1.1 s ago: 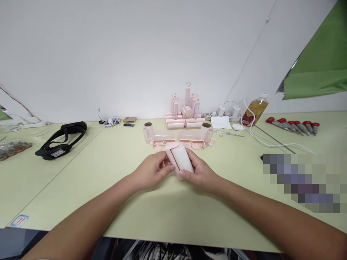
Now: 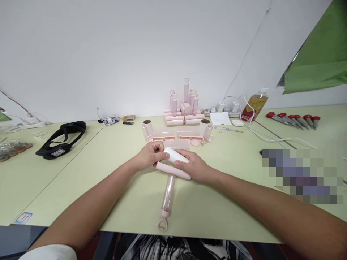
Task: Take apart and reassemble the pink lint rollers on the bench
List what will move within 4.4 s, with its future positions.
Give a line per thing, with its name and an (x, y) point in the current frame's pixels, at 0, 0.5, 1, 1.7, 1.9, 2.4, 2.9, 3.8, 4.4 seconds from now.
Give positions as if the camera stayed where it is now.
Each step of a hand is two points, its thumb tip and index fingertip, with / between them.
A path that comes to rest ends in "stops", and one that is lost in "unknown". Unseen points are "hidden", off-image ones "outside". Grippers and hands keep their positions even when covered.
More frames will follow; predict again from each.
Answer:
pink lint roller frame: (173, 171) (174, 179) stops
clear pink handle tube: (169, 194) (175, 203) stops
pink heart-shaped handle cap: (163, 222) (177, 238) stops
white adhesive roll: (176, 157) (177, 159) (174, 158) (174, 158) (174, 158) (175, 160) (175, 160) (202, 144) (198, 141)
left hand: (171, 155)/(159, 154) (169, 164)/(170, 151) (165, 156)/(163, 154) (165, 157)/(160, 151) (165, 156)/(160, 151) (166, 158)/(160, 153) (167, 159)/(159, 156) (166, 166)/(160, 164) (169, 165)/(168, 164)
right hand: (174, 162)/(168, 154) (178, 169)/(173, 154) (186, 160)/(177, 153) (185, 160)/(179, 155) (186, 158)/(180, 151) (187, 162)/(182, 159) (192, 163)/(183, 157) (207, 135)/(206, 135) (203, 135)/(200, 132)

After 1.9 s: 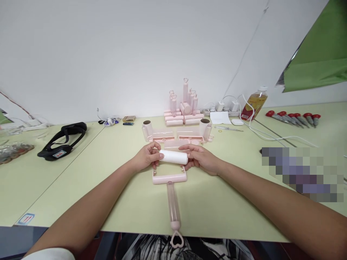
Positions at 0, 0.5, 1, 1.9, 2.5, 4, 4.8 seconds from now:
white adhesive roll: (173, 157) (174, 159) (174, 159) (201, 143) (197, 141) stops
round pink end cap: hidden (161, 157) (161, 157) hidden hidden hidden (172, 162)
left hand: (165, 156)/(160, 151) (166, 158)/(159, 153) (166, 159)/(159, 156) (166, 166)/(160, 164) (169, 165)/(168, 164) (174, 180)/(174, 169) (173, 179)/(166, 180)
right hand: (185, 157)/(179, 150) (187, 161)/(182, 158) (191, 163)/(182, 157) (206, 135)/(205, 134) (202, 135)/(200, 131) (188, 162)/(183, 164) (187, 154)/(187, 159)

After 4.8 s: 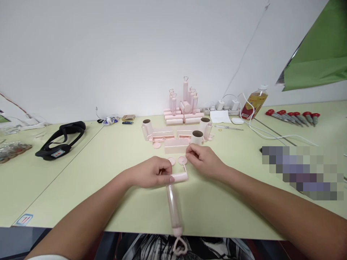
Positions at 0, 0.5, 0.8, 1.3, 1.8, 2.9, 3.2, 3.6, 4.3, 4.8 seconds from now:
pink lint roller frame: (172, 178) (166, 170) (170, 172) (169, 172) (170, 176) (172, 183) (172, 179) (175, 181) (174, 182) (173, 178)
clear pink handle tube: (173, 207) (180, 170) (184, 173) (184, 174) (184, 178) (186, 181) (184, 178) (189, 175) (184, 180) (185, 175)
left hand: (174, 179)/(166, 179) (170, 159)/(170, 159) (175, 170)/(182, 171) (173, 168)/(181, 173) (173, 175)/(184, 176) (178, 183)/(181, 184) (177, 180)/(185, 168) (178, 182)/(187, 167) (177, 180)/(185, 171) (177, 176)/(182, 163)
right hand: (187, 153)/(187, 158) (188, 182)/(181, 177) unknown

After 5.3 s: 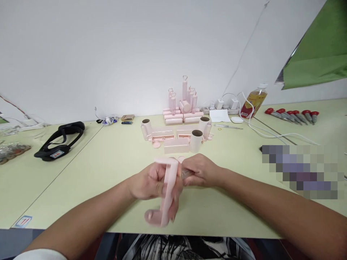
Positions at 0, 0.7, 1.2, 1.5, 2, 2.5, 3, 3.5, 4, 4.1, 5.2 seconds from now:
pink lint roller frame: (169, 191) (171, 149) (179, 155) (180, 154) (177, 154) stops
clear pink handle tube: (186, 173) (176, 183) (177, 184) (177, 182) (178, 180) (177, 177) (176, 175) (172, 161) (176, 173) (176, 175) (166, 160)
pink heart-shaped handle cap: hidden hidden hidden hidden hidden hidden hidden (188, 164) (186, 169) (186, 170) (181, 170)
left hand: (173, 192)/(180, 188) (167, 152)/(169, 149) (175, 152)/(173, 153) (174, 152)/(175, 152) (173, 160)/(172, 161) (171, 162)/(172, 162) (172, 159)/(176, 156) (164, 164)/(163, 162) (181, 178)/(176, 177) (181, 180)/(176, 179) (167, 164)/(168, 156)
right hand: (184, 182)/(188, 175) (176, 186)/(180, 183) (178, 190)/(183, 186) (178, 186)/(183, 184) (183, 182)/(185, 181) (183, 181)/(185, 178) (180, 179)/(185, 178) (178, 169)/(189, 172) (177, 172)/(185, 182) (178, 174)/(185, 184) (183, 166)/(187, 184)

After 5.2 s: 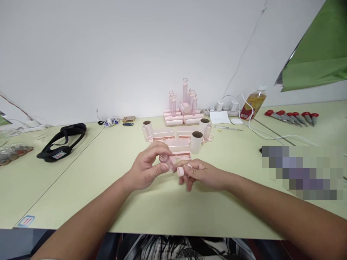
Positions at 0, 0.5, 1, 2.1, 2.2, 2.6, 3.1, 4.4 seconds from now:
clear pink handle tube: (168, 161) (183, 159) hidden hidden (201, 150) stops
pink heart-shaped handle cap: (182, 171) (197, 149) (199, 151) (201, 150) (203, 145) (209, 134) (205, 136) (204, 139)
left hand: (168, 164)/(170, 157) (182, 171)/(177, 159) (169, 157)/(163, 156) (168, 158)/(166, 154) (169, 158)/(166, 155) (169, 158)/(166, 155) (169, 158)/(166, 155) (168, 155)/(162, 160)
right hand: (184, 167)/(189, 185) (203, 146)/(192, 162) (194, 151)/(207, 161) (196, 150)/(201, 158) (200, 145)/(204, 153) (205, 133)/(210, 144) (201, 138)/(211, 145) (210, 136)/(204, 125)

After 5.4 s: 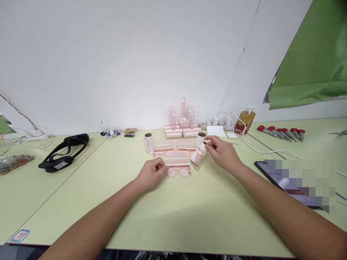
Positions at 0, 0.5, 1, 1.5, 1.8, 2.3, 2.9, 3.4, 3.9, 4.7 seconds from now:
white adhesive roll: (197, 154) (241, 154) (165, 177) (164, 173) (164, 173) (167, 175) (174, 181) stops
round pink end cap: (184, 173) (184, 173) (184, 173) (184, 172) (184, 187) (180, 177) (182, 173) stops
left hand: (167, 167)/(161, 171) (169, 164)/(167, 170) (175, 178)/(171, 161) (171, 176)/(168, 158) (171, 177)/(168, 158) (174, 182)/(172, 163) (183, 192)/(182, 170) stops
right hand: (208, 145)/(204, 140) (262, 135)/(264, 127) (190, 173)/(184, 172) (185, 187)/(181, 180) (185, 193)/(181, 187) (182, 185)/(171, 177) (187, 176)/(182, 172) (184, 179)/(181, 176) (186, 176)/(181, 176) (185, 177)/(178, 174)

